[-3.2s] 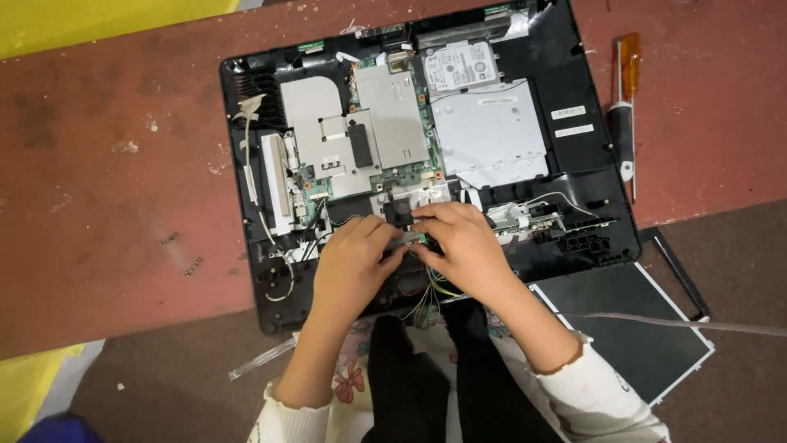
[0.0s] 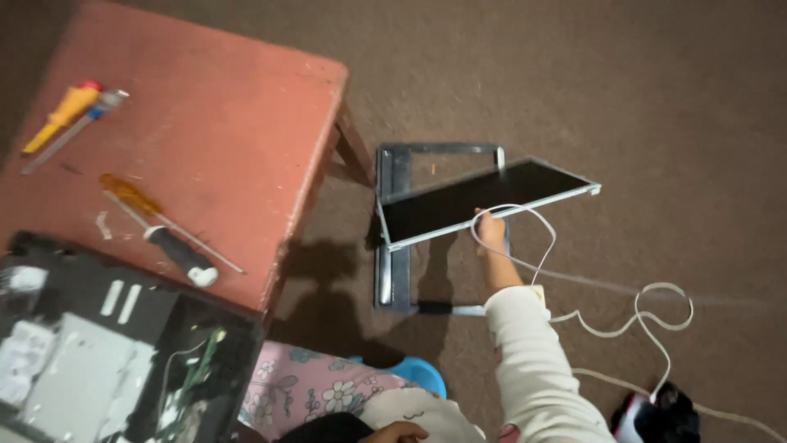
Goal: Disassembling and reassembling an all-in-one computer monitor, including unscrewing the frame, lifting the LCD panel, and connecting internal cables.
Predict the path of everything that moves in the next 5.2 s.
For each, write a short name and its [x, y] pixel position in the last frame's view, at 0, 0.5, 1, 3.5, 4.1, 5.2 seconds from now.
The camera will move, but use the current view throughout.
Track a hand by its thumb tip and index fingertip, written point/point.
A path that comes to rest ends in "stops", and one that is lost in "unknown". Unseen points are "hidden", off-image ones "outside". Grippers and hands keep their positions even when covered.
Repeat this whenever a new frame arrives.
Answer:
LCD panel with metal back: [486, 201] [522, 224] outside outside outside outside
left hand: outside/[421, 440] outside outside outside outside outside
right hand: [479, 210]/[479, 216] [598, 222]/[591, 237] [148, 432]/[214, 335] outside outside outside

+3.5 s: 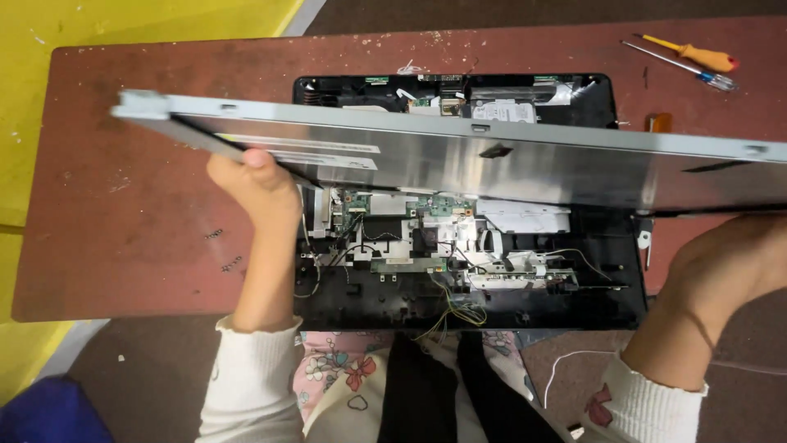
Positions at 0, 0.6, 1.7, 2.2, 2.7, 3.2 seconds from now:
LCD panel with metal back: [480, 160] [492, 134] [426, 147] [405, 160] [400, 169] [387, 165]
yellow and green wire bundle: [449, 310] [449, 310] [449, 310] [449, 310] [449, 310] [429, 301]
left hand: [253, 157]/[260, 158] [293, 174]/[296, 162] [198, 178]/[195, 148] [186, 157]/[189, 130] [175, 162]/[183, 134] [155, 162]/[171, 131]
right hand: outside outside/[763, 158] [703, 185]/[777, 167] [481, 335]/[481, 329] [441, 310]/[440, 299] [434, 321]/[425, 322]

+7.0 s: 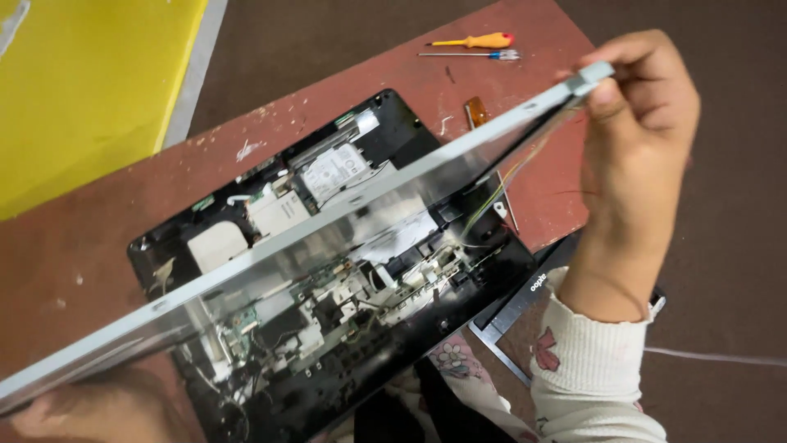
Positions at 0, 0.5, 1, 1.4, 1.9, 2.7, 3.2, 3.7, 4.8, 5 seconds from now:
LCD panel with metal back: [332, 240] [372, 253] [316, 264] [295, 247] [299, 250] [222, 269] [228, 269] [238, 258] [277, 260] [299, 253]
yellow and green wire bundle: [502, 187] [492, 196] [476, 173] [425, 223] stops
grey display cable with connector: [209, 381] [209, 381] [209, 381] [209, 381] [209, 381] outside outside [320, 384] [227, 394] [195, 416]
right hand: [592, 83]/[600, 61] [597, 114]/[597, 89] [556, 69]/[553, 56] [469, 278]/[458, 277] [271, 354]/[259, 350] [209, 401]/[213, 407] outside [355, 349]/[354, 326] [295, 404]/[284, 393] [262, 429]/[258, 428]

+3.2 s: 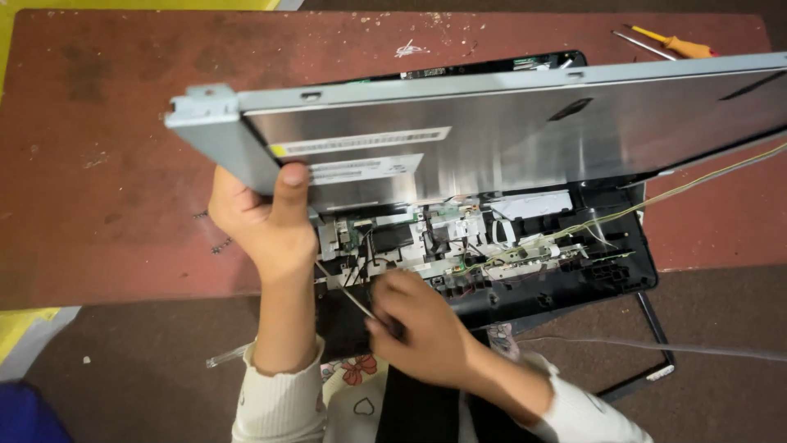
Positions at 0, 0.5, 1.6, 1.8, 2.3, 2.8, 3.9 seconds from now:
LCD panel with metal back: [492, 141] [489, 137] [544, 155] [536, 160] [551, 153] [558, 151] [566, 148]
grey display cable with connector: [353, 299] [476, 297] [466, 262] [418, 269] [413, 274] [429, 270] [426, 338]
left hand: [296, 167]/[276, 156] [295, 179]/[276, 161] [372, 248]/[369, 215] [376, 223]/[373, 216] [388, 243]/[374, 228] [382, 235]/[374, 235] [368, 228]/[367, 224]
right hand: [376, 326]/[388, 324] [498, 280]/[509, 259] [480, 303]/[481, 289] [464, 312]/[447, 309] [404, 242]/[396, 227] [398, 257]/[388, 211] [399, 241]/[377, 225]

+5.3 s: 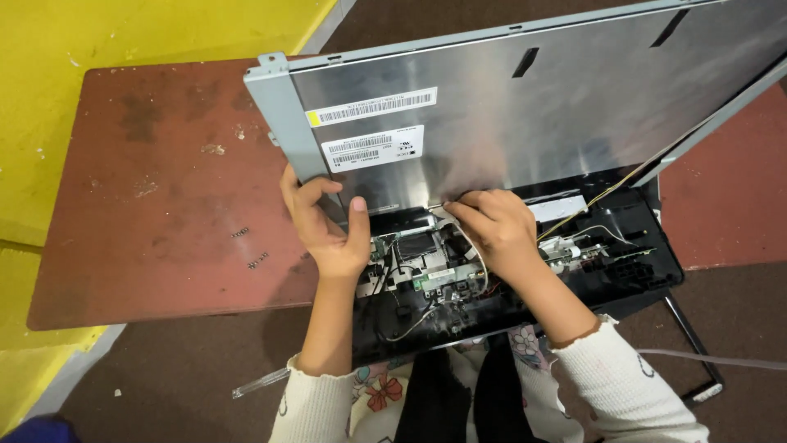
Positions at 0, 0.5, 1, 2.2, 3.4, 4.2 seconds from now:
LCD panel with metal back: [504, 117] [463, 144] [459, 158] [449, 161] stops
grey display cable with connector: [477, 256] [472, 232] [470, 235] [471, 235] [466, 240] [467, 242]
left hand: [359, 196]/[339, 194] [351, 183]/[324, 172] [349, 176]/[317, 166] [345, 176]/[314, 169] [346, 174]/[318, 167] [357, 172]/[332, 165]
right hand: [456, 210]/[447, 207] [459, 199]/[444, 191] [453, 197]/[438, 191] [436, 193]/[436, 189] [432, 199]/[426, 190] [432, 187]/[429, 187]

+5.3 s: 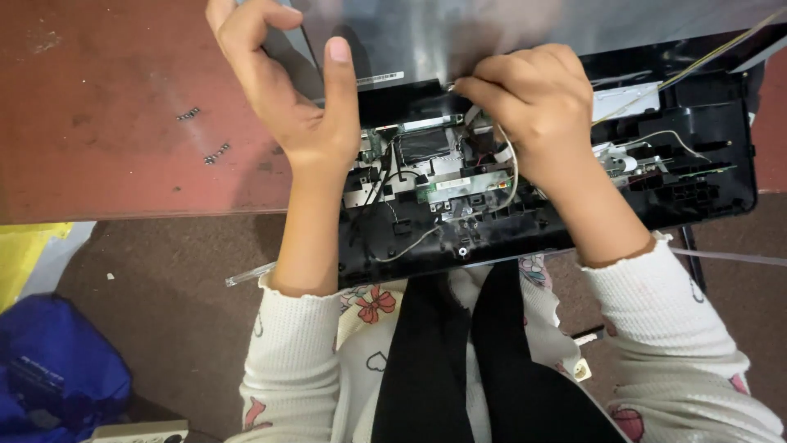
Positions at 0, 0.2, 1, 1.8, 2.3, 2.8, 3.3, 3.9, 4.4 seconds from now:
LCD panel with metal back: [486, 27] [485, 27] [478, 30] [478, 33] [481, 34] [485, 34] [483, 32] [483, 33] [472, 45]
grey display cable with connector: [512, 153] [512, 150] [507, 152] [496, 157] [488, 174] [497, 156] [484, 171] [497, 144] [491, 144]
left hand: [344, 43]/[299, 21] [342, 42]/[298, 22] [340, 46]/[297, 23] [333, 41]/[293, 23] [337, 47]/[297, 27] [338, 46]/[300, 27] [333, 42]/[298, 25] [329, 43]/[294, 25] [326, 36]/[290, 19]
right hand: [470, 97]/[461, 81] [469, 102]/[459, 78] [460, 97]/[453, 79] [455, 86]/[447, 82] [455, 80]/[450, 83] [458, 92]/[450, 87] [446, 84]/[445, 86] [486, 86]/[467, 81] [492, 61]/[479, 64]

